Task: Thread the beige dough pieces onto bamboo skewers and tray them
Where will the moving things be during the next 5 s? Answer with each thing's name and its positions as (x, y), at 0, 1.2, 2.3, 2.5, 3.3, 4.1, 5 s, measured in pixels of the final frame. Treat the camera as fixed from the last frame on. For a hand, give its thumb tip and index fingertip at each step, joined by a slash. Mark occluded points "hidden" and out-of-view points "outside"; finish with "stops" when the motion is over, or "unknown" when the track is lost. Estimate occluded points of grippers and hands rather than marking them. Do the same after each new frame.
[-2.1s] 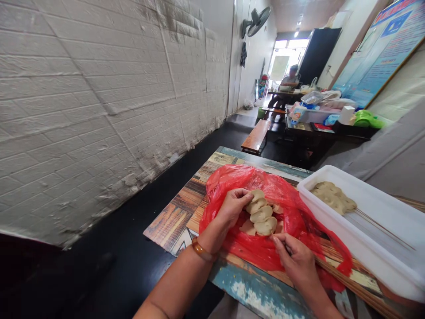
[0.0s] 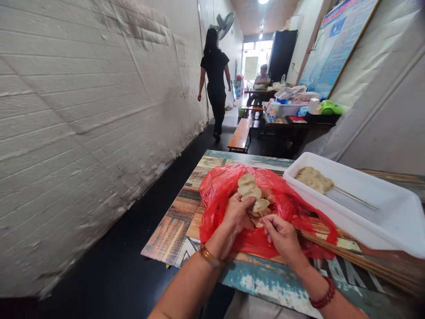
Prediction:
bamboo skewer loaded with beige dough slices: (253, 194) (252, 200) (250, 204) (251, 205) (250, 206) (250, 205) (255, 198)
left hand: (258, 198)/(255, 193) (246, 190)/(248, 191) (242, 189)/(241, 192) (243, 189)/(242, 194) (240, 188)/(241, 193) (239, 186)/(241, 187) unknown
right hand: (263, 219)/(261, 226) (263, 223)/(262, 231) (262, 225)/(263, 233) (262, 226)/(263, 234) (262, 226)/(263, 235) (262, 225)/(261, 232) (267, 219)/(263, 225)

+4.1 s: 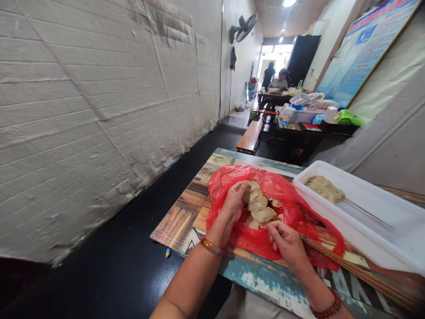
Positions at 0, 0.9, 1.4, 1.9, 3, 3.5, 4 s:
bamboo skewer loaded with beige dough slices: (258, 204) (263, 198) (263, 199) (266, 204) (262, 202) (263, 200) (269, 197)
right hand: (268, 225)/(266, 232) (274, 220)/(269, 225) (272, 221)/(269, 228) (275, 217)/(275, 220) (269, 226)/(266, 232) (270, 224)/(268, 232) (274, 220)/(273, 229)

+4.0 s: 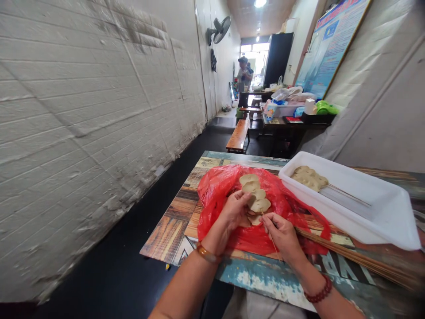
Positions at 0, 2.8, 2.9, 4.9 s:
bamboo skewer loaded with beige dough slices: (256, 195) (321, 182) (321, 183) (317, 185)
left hand: (250, 192)/(253, 193) (250, 182)/(257, 184) (250, 182)/(257, 184) (250, 217)/(251, 211)
right hand: (263, 217)/(263, 226) (338, 193)/(341, 200) (338, 194)/(341, 201) (317, 273)/(299, 274)

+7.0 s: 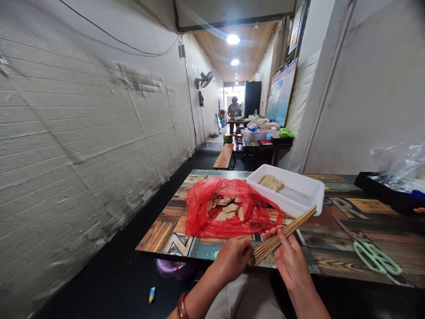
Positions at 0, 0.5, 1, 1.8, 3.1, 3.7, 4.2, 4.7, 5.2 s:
bundle of bamboo skewers: (284, 234) (293, 231) (299, 202) (299, 237) stops
single bamboo skewer: hidden (266, 241) (244, 217) (244, 242) (263, 214) (259, 215) (256, 217) (253, 224) (252, 216)
beige dough slice: hidden hidden hidden hidden hidden (240, 198) (227, 202) (236, 201) (240, 200)
left hand: (251, 250)/(253, 256) (239, 251)/(241, 255) (220, 240)/(218, 249) (228, 245)/(226, 256) (246, 207)/(244, 208) (243, 201)/(242, 204) (235, 201)/(231, 201) (240, 205)/(239, 199) (234, 199)/(236, 200)
right hand: (279, 230)/(278, 228) (289, 225)/(288, 225) (301, 217)/(301, 211) (255, 251)/(247, 240) (256, 210)/(252, 211) (255, 210)/(251, 211) (251, 205)/(249, 209) (235, 201)/(236, 206) (242, 197)/(243, 202)

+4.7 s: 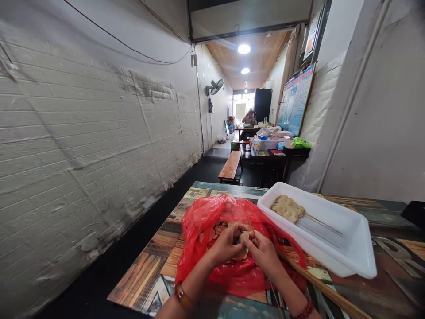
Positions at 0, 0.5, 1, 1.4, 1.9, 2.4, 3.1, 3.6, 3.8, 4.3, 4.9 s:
single bamboo skewer: (269, 278) (268, 266) (263, 266) (265, 280) (265, 280) (253, 257) (244, 251) (241, 245) (243, 247) stops
beige dough slice: (245, 237) (250, 236) (241, 243) (240, 242) (240, 241) (234, 234) (232, 231) (230, 226) (232, 229) (232, 225) (230, 225)
left hand: (250, 245)/(248, 234) (241, 236)/(244, 234) (242, 237)/(237, 241) (241, 235)/(237, 238) (242, 240)/(238, 236) (233, 233)/(228, 232) (230, 229)/(229, 230) (232, 230)/(229, 230) (231, 227)/(229, 229) (229, 224)/(227, 225) (229, 225)/(226, 226)
right hand: (243, 238)/(245, 243) (252, 233)/(253, 238) (246, 236)/(246, 240) (245, 237)/(247, 247) (247, 237)/(247, 248) (245, 240)/(242, 238) (241, 249)/(236, 242) (235, 238)/(228, 234) (239, 243)/(234, 240) stops

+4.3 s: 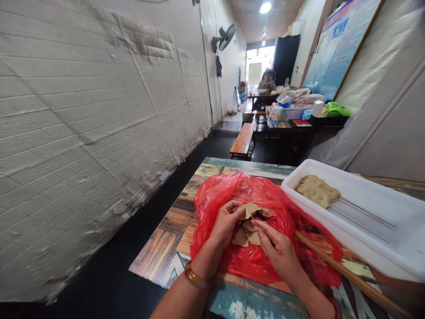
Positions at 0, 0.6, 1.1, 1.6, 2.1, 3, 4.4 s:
single bamboo skewer: (263, 237) (264, 239) (265, 239) (264, 236) (263, 237) (282, 260) (265, 240)
beige dough slice: (250, 210) (248, 211) (250, 212) (249, 211) (246, 212) (256, 224) (249, 210)
left hand: (247, 209)/(245, 208) (248, 210)/(243, 210) (248, 212)/(245, 211) (247, 210)/(244, 210) (245, 209)/(243, 209) (260, 221)/(257, 223) (246, 209)/(243, 206)
right hand: (259, 232)/(251, 222) (260, 233)/(251, 225) (260, 234)/(251, 224) (259, 233)/(251, 224) (259, 230)/(252, 218) (261, 231)/(261, 239) (258, 234)/(251, 224)

